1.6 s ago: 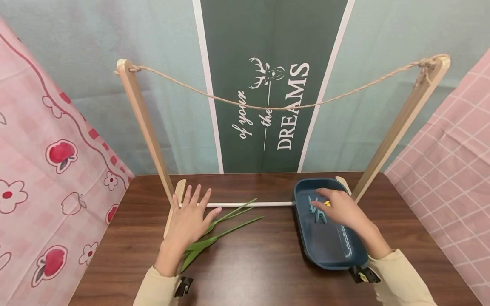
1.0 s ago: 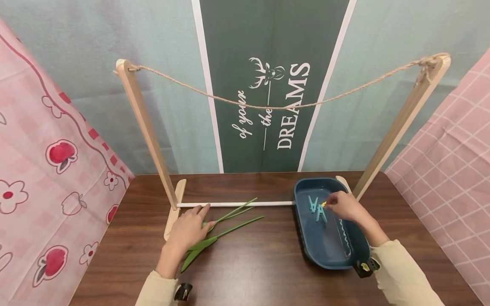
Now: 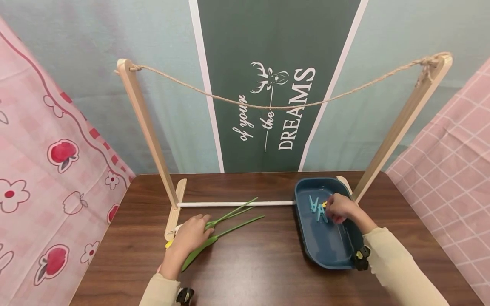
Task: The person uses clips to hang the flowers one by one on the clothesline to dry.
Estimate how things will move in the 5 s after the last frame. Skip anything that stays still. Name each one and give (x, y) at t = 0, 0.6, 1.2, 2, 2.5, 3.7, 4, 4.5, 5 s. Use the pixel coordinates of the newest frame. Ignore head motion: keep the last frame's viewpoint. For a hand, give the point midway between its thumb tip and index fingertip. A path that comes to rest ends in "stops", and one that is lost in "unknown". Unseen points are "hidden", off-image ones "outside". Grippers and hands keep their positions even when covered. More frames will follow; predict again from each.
light blue clothespin: (321, 213) (321, 213) (321, 213) (321, 211) (312, 204) (271, 222) (266, 224) (264, 224) (259, 218)
left hand: (216, 227) (217, 227) (215, 228) (221, 226) (228, 223) (257, 222) (263, 224) (259, 227) (255, 222)
right hand: (335, 216) (334, 221) (335, 225) (339, 215) (330, 207) (287, 223) (282, 225) (278, 224) (274, 224)

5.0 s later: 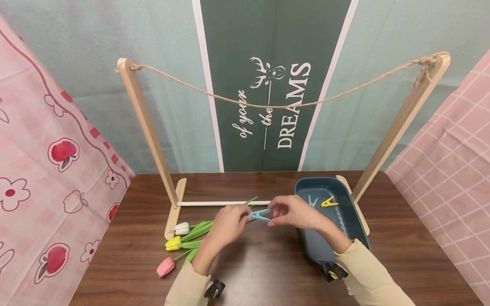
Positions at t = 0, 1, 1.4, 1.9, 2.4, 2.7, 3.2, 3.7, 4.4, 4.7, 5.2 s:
light blue clothespin: (260, 215) (259, 211) (260, 211) (260, 209) (261, 206) (262, 205) (267, 203) (273, 200) stops
pink tulip: (201, 245) (201, 245) (201, 245) (201, 245) (201, 245) (201, 245) (201, 245) (201, 245) (201, 245) (201, 245) (213, 240)
left hand: (256, 219) (257, 220) (259, 221) (259, 218) (260, 215) (261, 214) (260, 211) (240, 213) (234, 227) (233, 230) (229, 230)
right hand: (274, 221) (272, 212) (273, 211) (272, 209) (274, 204) (275, 202) (280, 200) (286, 197) (289, 199) stops

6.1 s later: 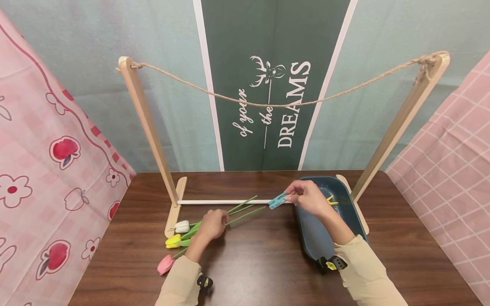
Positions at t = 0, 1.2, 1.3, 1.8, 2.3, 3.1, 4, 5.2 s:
pink tulip: (211, 234) (219, 207) (219, 205) (224, 188) (228, 170) (227, 160) (220, 149) (221, 150)
left hand: (227, 225) (232, 196) (232, 194) (235, 178) (235, 162) (232, 150) (225, 140) (227, 142)

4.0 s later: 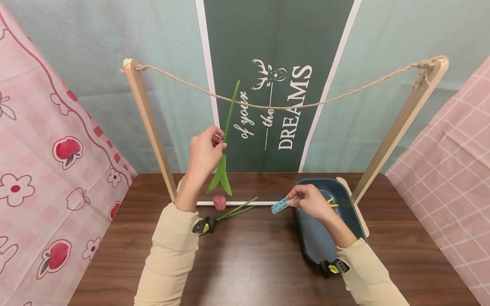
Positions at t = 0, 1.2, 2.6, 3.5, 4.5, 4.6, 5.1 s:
light blue clothespin: (280, 206) (276, 196) (269, 157) (264, 136) (261, 123) (260, 122) (258, 113)
right hand: (293, 203) (290, 193) (282, 152) (279, 129) (276, 117) (275, 116) (273, 106)

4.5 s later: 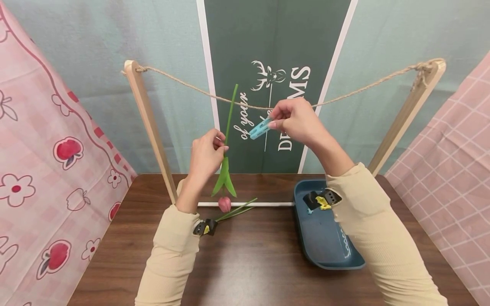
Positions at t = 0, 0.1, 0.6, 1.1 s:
light blue clothespin: (260, 128) (260, 128) (257, 119) (254, 110)
right hand: (275, 123) (275, 121) (272, 112) (269, 104)

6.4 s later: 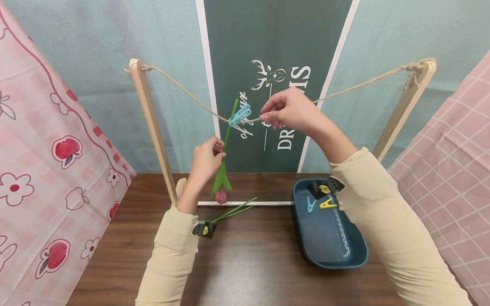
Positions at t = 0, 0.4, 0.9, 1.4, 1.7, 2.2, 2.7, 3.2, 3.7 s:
left hand: (227, 150) (226, 151) (224, 153) (221, 153) (221, 153) (219, 156) (216, 161) (212, 166) (210, 169)
right hand: (267, 117) (271, 130) (277, 139) (281, 146) (284, 150) (292, 157) (303, 167) (314, 173) (319, 179)

